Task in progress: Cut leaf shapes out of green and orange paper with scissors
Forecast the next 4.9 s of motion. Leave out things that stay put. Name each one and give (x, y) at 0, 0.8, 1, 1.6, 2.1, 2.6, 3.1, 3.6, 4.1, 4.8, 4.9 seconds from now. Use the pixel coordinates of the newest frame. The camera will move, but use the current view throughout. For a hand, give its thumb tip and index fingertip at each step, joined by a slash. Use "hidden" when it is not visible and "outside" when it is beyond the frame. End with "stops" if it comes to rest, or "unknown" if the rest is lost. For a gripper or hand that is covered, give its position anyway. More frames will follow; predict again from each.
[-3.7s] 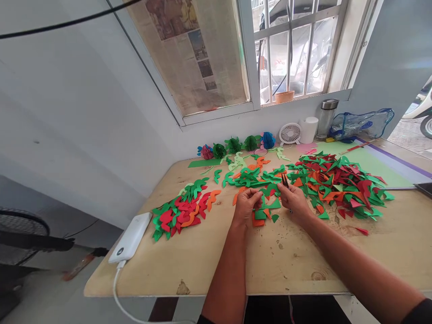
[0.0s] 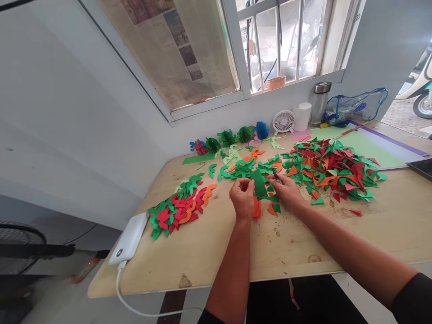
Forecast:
dark-handled scissors: (277, 179) (278, 177) (277, 174) (270, 188) stops
folded green paper strip: (259, 184) (261, 181) (252, 178) (241, 177) stops
left hand: (254, 179)/(252, 184) (267, 183)/(261, 190) (257, 178)/(255, 182) (250, 177)/(248, 179) (254, 177)/(252, 178) stops
right hand: (268, 179)/(268, 180) (268, 177)/(273, 184) (270, 174)/(273, 182) (266, 177)/(264, 190) stops

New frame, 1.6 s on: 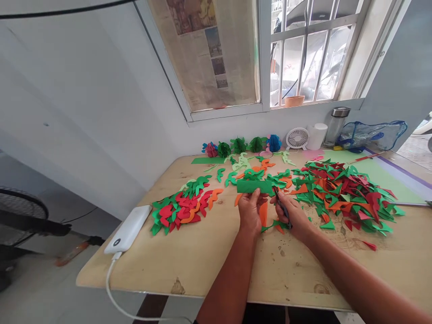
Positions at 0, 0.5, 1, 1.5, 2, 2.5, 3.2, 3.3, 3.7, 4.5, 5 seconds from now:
left hand: (262, 188)/(259, 190) (266, 189)/(263, 190) (268, 189)/(266, 190) (268, 189)/(266, 190) (267, 188)/(266, 190) (267, 188)/(265, 190) (269, 189)/(266, 190) (269, 189)/(266, 191) (269, 189)/(267, 191) (270, 189)/(269, 193) (271, 190)/(271, 193)

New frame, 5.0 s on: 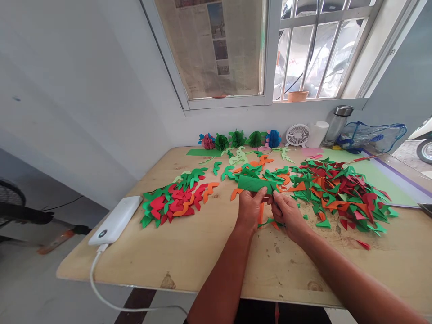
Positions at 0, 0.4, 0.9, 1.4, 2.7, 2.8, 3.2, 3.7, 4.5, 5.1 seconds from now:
left hand: (270, 187)/(270, 190) (270, 187)/(270, 190) (272, 188)/(270, 192) (272, 186)/(270, 195) (273, 188)/(268, 198) (273, 188)/(268, 199) (270, 187)/(267, 194) stops

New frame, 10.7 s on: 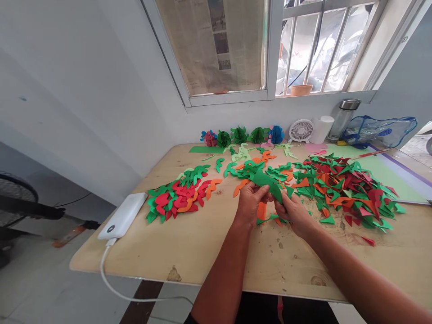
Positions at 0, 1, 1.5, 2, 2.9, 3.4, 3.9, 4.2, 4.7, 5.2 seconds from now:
dark-handled scissors: (282, 207) (283, 210) (285, 212) (284, 213) (284, 215) (285, 217) hidden hidden hidden hidden

